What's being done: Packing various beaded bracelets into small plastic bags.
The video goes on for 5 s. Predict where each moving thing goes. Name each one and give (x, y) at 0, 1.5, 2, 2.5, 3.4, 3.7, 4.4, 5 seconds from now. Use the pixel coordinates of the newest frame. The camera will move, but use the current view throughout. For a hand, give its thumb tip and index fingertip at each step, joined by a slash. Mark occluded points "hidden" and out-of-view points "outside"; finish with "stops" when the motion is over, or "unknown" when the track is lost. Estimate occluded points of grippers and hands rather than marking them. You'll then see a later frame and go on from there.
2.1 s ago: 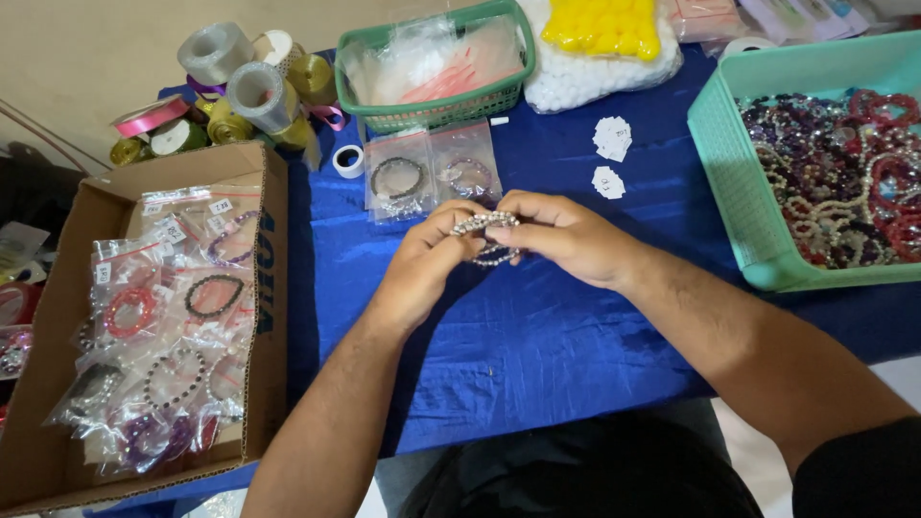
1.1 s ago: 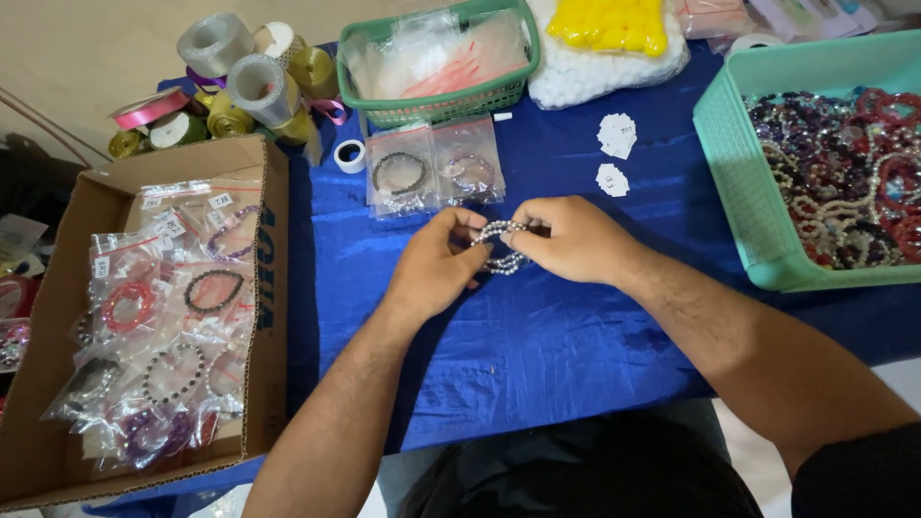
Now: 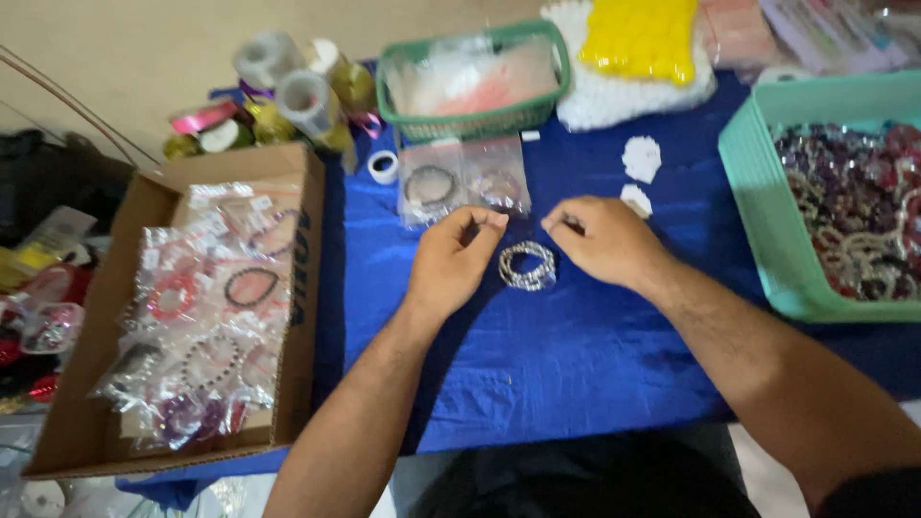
small clear zip bag: hidden (547, 128) (507, 247) (517, 268) (496, 275) (496, 278) (491, 273) (486, 274)
left hand: (501, 223)/(500, 226) (538, 101)/(536, 81) (500, 233)/(497, 223) (505, 239)/(515, 238) (496, 227)/(494, 218) (506, 239)/(501, 215) (502, 232)/(499, 214) (500, 226)/(512, 229)
right hand: (546, 227)/(551, 225) (593, 155)/(593, 149) (543, 215)/(535, 227) (530, 236)/(533, 244) (532, 253)/(532, 228) (531, 247)/(533, 234) (526, 256)/(530, 245) (530, 266)/(511, 225)

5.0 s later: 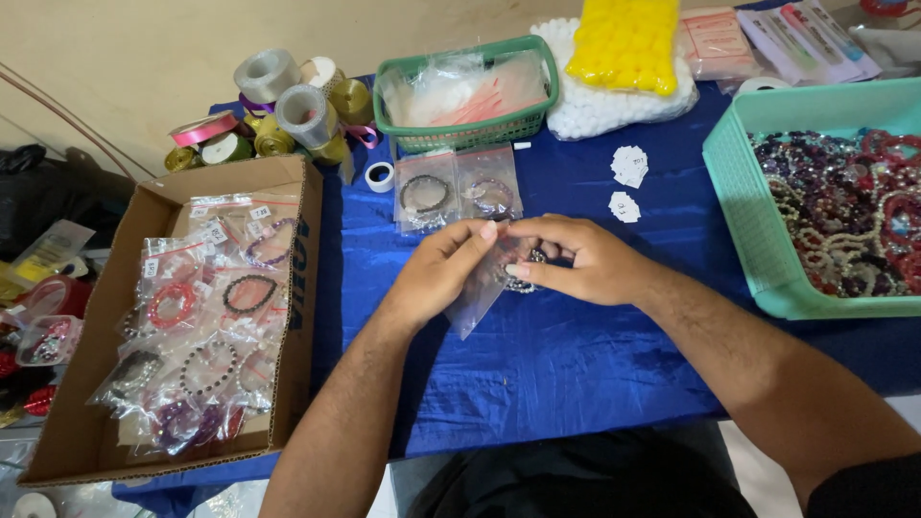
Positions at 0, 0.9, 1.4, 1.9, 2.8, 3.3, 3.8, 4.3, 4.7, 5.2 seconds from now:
coiled silver and white bead bracelet: (521, 270) (521, 266) (530, 265) (538, 225) (519, 240) (508, 243) (497, 262) (500, 264) (509, 270) (510, 266)
small clear zip bag: (479, 282) (474, 254) (478, 258) (483, 262) (503, 265) (499, 268) (496, 268) (502, 250) (509, 253) (507, 245)
left hand: (492, 235)/(505, 238) (484, 243)/(473, 215) (488, 250)/(479, 222) (495, 262)/(485, 232) (520, 268)/(513, 229) (511, 256)/(508, 219) (511, 253)/(498, 207) (494, 232)/(486, 196) (479, 216)/(480, 214) (505, 247)/(500, 225)
right hand: (522, 274)/(503, 234) (543, 269)/(530, 245) (537, 279)/(528, 245) (543, 218)/(532, 212) (531, 233)/(534, 208) (535, 231)/(518, 213) (531, 240)/(515, 242) (525, 233)/(525, 223) (535, 210)/(524, 220) (526, 229)/(521, 213)

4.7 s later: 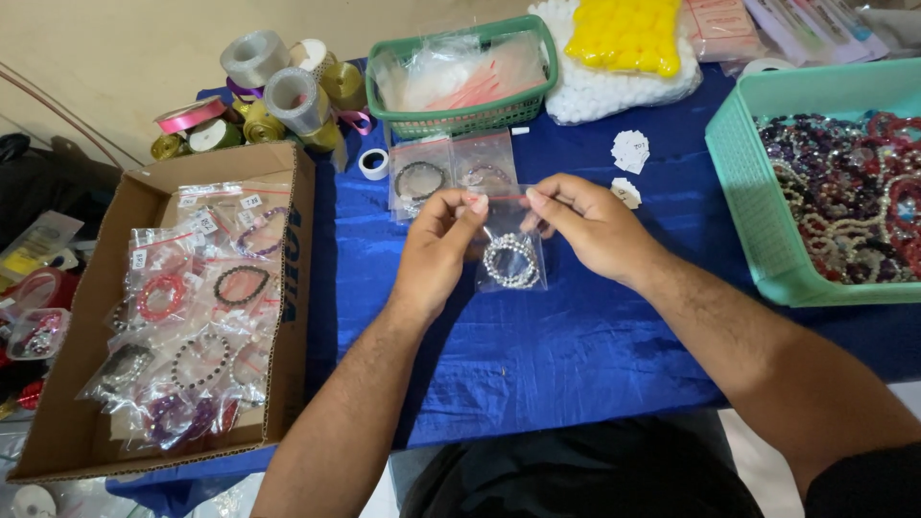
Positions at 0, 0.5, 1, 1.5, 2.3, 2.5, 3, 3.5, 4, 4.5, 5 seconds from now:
left hand: (480, 206)/(480, 204) (505, 237)/(500, 216) (514, 239)/(515, 209) (500, 228)/(503, 211) (478, 208)/(494, 216) (478, 206)/(494, 211) (489, 217)/(497, 223) (487, 215)/(504, 221) (490, 220)/(508, 222) (495, 221)/(507, 223) (484, 212)/(494, 218)
right hand: (537, 200)/(525, 210) (527, 219)/(522, 203) (528, 231)/(515, 209) (533, 225)/(522, 205) (536, 208)/(542, 216) (535, 209)/(542, 216) (535, 220)/(537, 223) (531, 218)/(534, 221) (518, 227)/(518, 228) (519, 222)/(518, 224) (524, 212)/(523, 216)

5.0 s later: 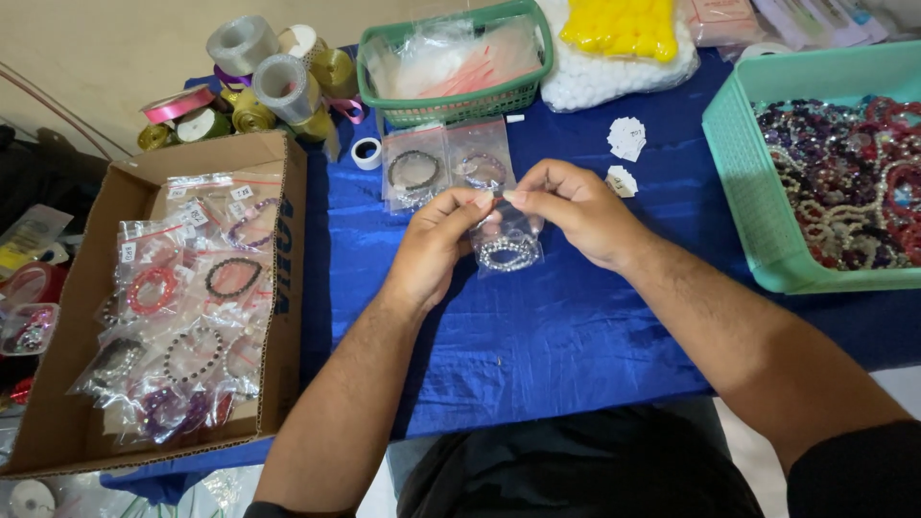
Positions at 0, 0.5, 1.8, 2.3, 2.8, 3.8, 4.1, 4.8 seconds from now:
coiled silver and white bead bracelet: (507, 253) (508, 265) (539, 148) (488, 167) stops
small clear zip bag: (507, 235) (507, 244) (539, 130) (482, 149) stops
left hand: (478, 200)/(489, 206) (476, 196)/(483, 207) (481, 202)/(473, 176) (471, 204)/(464, 166) (458, 195)/(448, 161) (464, 218)/(447, 161) (529, 252)/(527, 225) (524, 262)/(514, 242)
right hand: (519, 199)/(518, 203) (533, 189)/(518, 203) (556, 140)/(551, 133) (488, 163)/(523, 127) (479, 156)/(471, 116) (542, 106)/(538, 33) (837, 21)/outside (875, 185)/(863, 178)

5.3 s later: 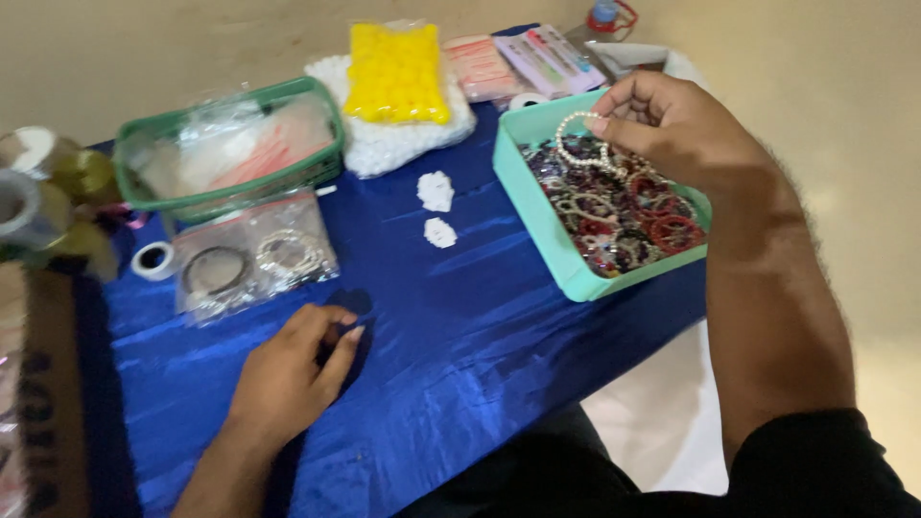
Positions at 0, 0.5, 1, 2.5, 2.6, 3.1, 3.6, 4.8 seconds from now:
white pearl bracelet with charm: (587, 144) (367, 309) (360, 354) stops
small clear zip bag: hidden hidden hidden (238, 114) (240, 116) (230, 84) (356, 266) (322, 354)
left hand: (355, 337)/(344, 319) (328, 319)/(337, 309) (339, 357)/(304, 375) (232, 121)/(226, 126) (229, 116)/(221, 119) (212, 79)/(218, 98) (348, 278)/(340, 271) (332, 334)/(319, 313)
right hand: (595, 128)/(598, 117) (361, 289)/(357, 288) (357, 342)/(357, 328) (350, 310)/(364, 305) (351, 310)/(365, 306) (350, 300)/(362, 302) (368, 265)/(362, 275) (361, 297)/(361, 318)

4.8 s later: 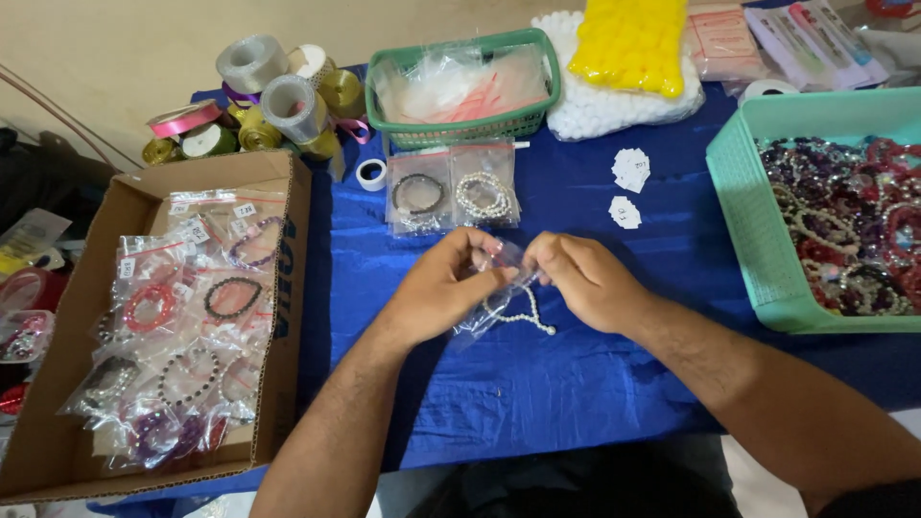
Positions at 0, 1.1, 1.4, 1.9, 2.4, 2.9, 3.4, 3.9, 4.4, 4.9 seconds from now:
white pearl bracelet with charm: (514, 305) (531, 251) (527, 263) (511, 274) (496, 297) (504, 277) (502, 286) (512, 298) (531, 322) (533, 332)
small clear zip bag: (492, 292) (491, 280) (502, 295) (506, 294) (502, 286) (509, 268) (509, 272) (515, 280) (530, 307) (531, 317)
left hand: (507, 276)/(498, 253) (510, 279)/(495, 243) (526, 291)/(512, 257) (527, 278)/(508, 251) (517, 261)/(501, 239) (525, 272)/(503, 226) (500, 238)/(505, 236) (498, 238)/(498, 243) (516, 253)/(527, 262) (518, 264)/(519, 274)
right hand: (543, 250)/(533, 270) (558, 239)/(548, 235) (542, 252)/(533, 227) (541, 252)/(533, 245) (536, 282)/(512, 244) (557, 236)/(549, 205) (550, 244)/(549, 243) (549, 249)/(556, 253) (537, 265)/(538, 263) (533, 273)/(537, 273)

